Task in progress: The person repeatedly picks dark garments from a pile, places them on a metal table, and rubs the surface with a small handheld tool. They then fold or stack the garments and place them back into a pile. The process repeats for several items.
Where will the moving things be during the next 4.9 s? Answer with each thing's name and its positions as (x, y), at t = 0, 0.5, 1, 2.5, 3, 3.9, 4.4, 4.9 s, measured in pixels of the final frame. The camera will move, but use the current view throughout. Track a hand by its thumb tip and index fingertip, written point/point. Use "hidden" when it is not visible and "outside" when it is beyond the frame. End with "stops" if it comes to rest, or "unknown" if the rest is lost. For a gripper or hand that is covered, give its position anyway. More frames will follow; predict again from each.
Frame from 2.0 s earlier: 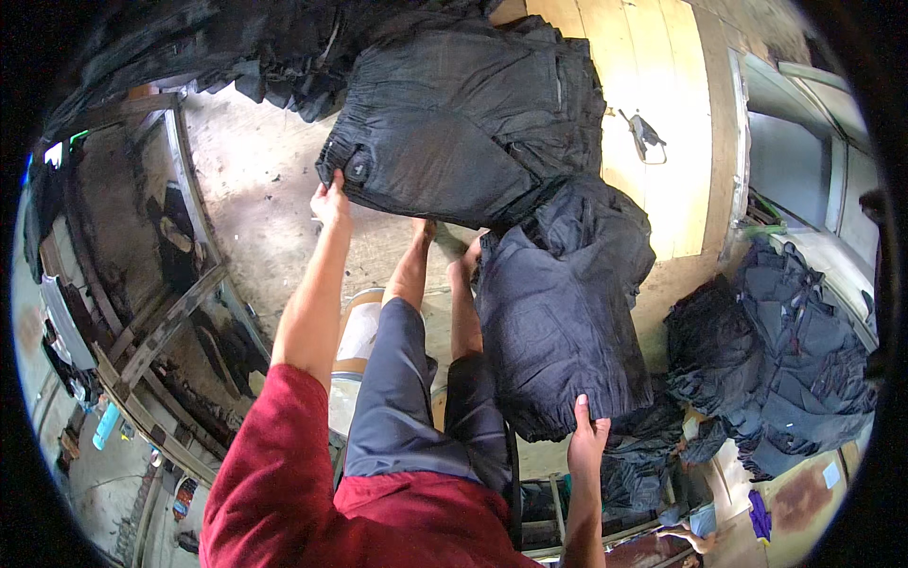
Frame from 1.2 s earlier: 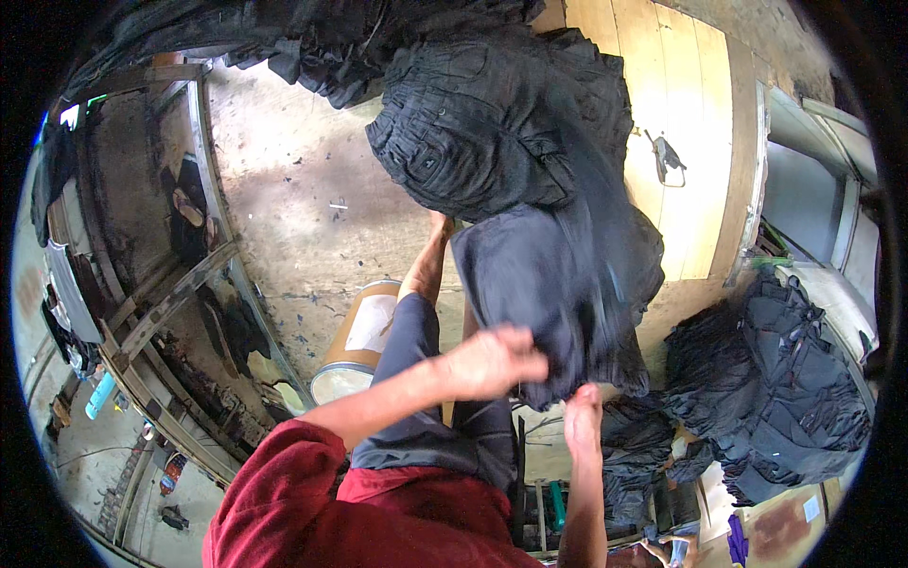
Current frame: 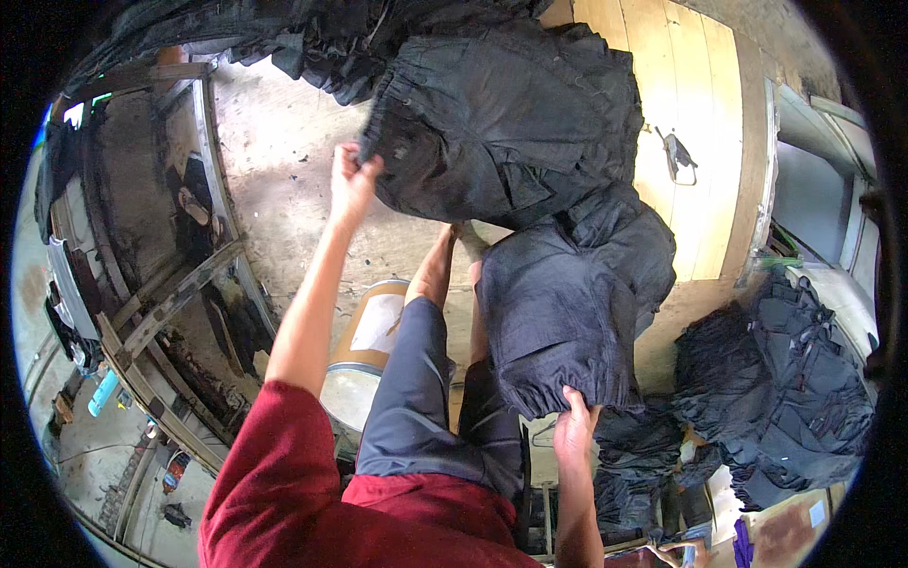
dark shorts with elastic waistband: (490, 128) (547, 306) (558, 308) hidden hidden hidden hidden hidden
dark shorts with elastic waistband: hidden hidden hidden (494, 120) (592, 239) (573, 317) (541, 257) (535, 249)
dark shorts with white thread: hidden hidden hidden hidden (498, 107) (509, 130) (500, 132) (511, 143)
left hand: (378, 162)/(366, 153) (465, 208)/(450, 201) (450, 172)/(450, 158) (379, 109)/(385, 114) (553, 353)/(567, 329) (390, 144)/(380, 145) (387, 133)/(399, 137) (453, 186)/(455, 162)
right hand: (569, 388)/(585, 373) (575, 374)/(585, 362) (576, 367)/(588, 358) (572, 320)/(600, 307) (610, 325)/(629, 314) (600, 372)/(616, 352) (539, 291)/(540, 273) (530, 274)/(544, 250)

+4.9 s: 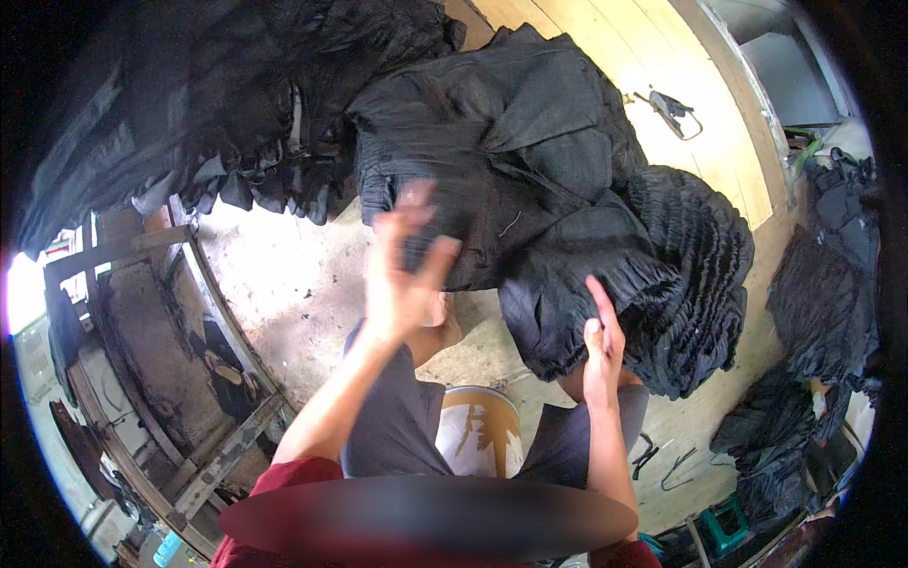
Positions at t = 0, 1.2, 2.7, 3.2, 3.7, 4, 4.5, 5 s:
dark shorts with white thread: (482, 163) (848, 450) hidden hidden hidden hidden hidden hidden
dark shorts with elastic waistband: hidden (477, 188) (629, 361) hidden hidden hidden hidden hidden
dark shorts with elastic waistband: hidden hidden (466, 191) (598, 343) (657, 419) (639, 428) (654, 432) hidden
dark shorts with white logo: hidden hidden hidden (401, 242) (482, 205) (443, 255) (449, 229) (379, 339)
left hand: (444, 255)/(430, 222) (404, 268)/(379, 264) (358, 242)/(355, 242) (524, 402)/(538, 385) (420, 280)/(422, 283) (331, 242)/(367, 239) (348, 246)/(383, 248) (207, 302)/(300, 282)

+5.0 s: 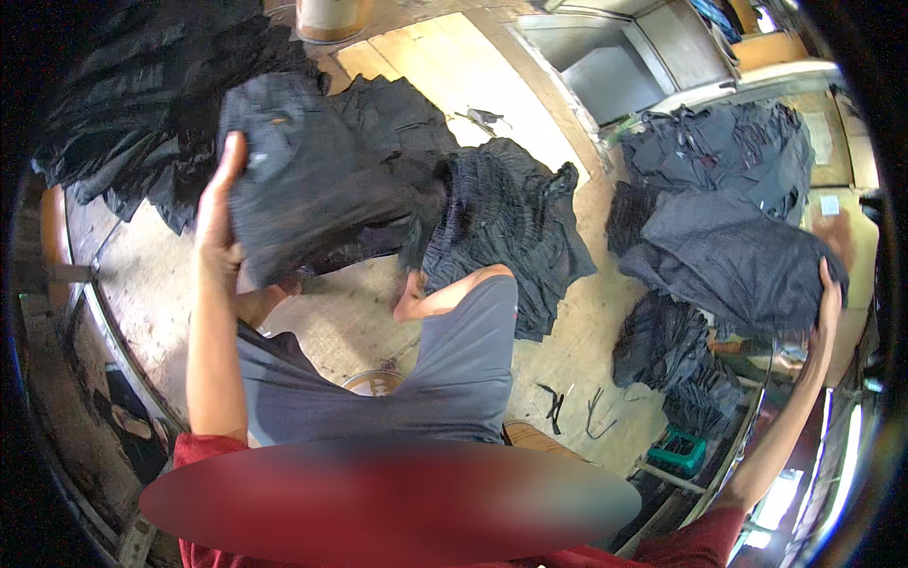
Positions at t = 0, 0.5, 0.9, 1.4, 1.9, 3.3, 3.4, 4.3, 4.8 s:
dark shorts with white logo: (319, 177) (234, 361) (235, 359) (404, 229) (444, 352) (596, 358) (648, 341) hidden hidden
left hand: (231, 142)/(277, 151) (203, 406)/(207, 388) (217, 422)/(216, 406) (286, 269)/(301, 250) (340, 324)/(387, 316) (538, 463)/(572, 401) (515, 432)/(540, 378) (301, 268)/(313, 279) (280, 250)/(286, 253)
right hand: (820, 260)/(814, 259) (392, 221)/(397, 199) (298, 261)/(319, 261) (578, 203)/(552, 194) (570, 296)/(534, 289) (695, 327)/(675, 317) (742, 332)/(734, 309) (528, 223)/(545, 209) (472, 254)/(492, 222)

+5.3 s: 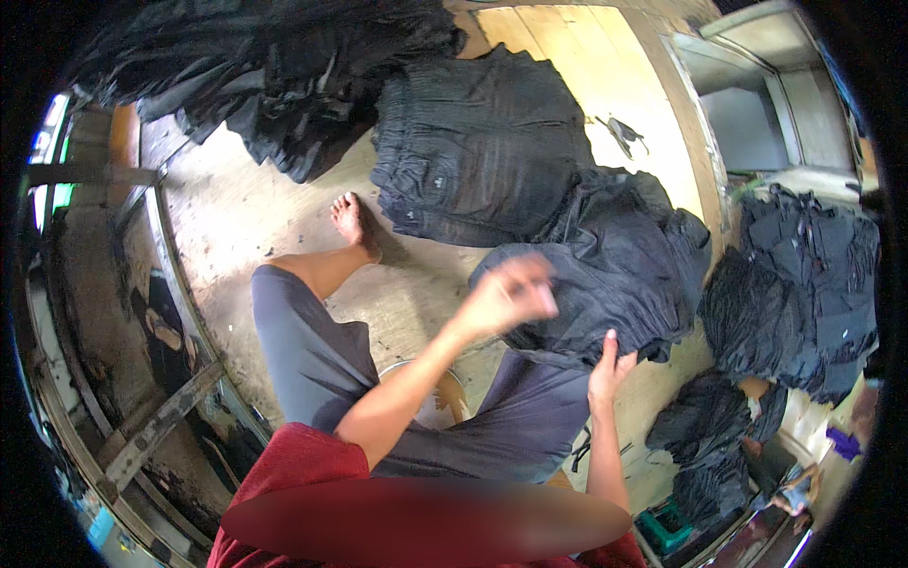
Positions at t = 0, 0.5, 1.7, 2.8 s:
dark shorts with elastic waistband: (596, 284) (610, 271) hidden hidden
dark shorts with white logo: (475, 153) (485, 146) (613, 272) hidden
dark shorts with elastic waistband: hidden hidden (473, 160) (594, 277)
left hand: (534, 310)/(528, 284) (418, 182)/(392, 188) (544, 337)/(558, 310) (468, 237)/(448, 239)
right hand: (610, 333)/(620, 323) (604, 323)/(613, 314) (601, 316)/(617, 307) (598, 310)/(603, 315)

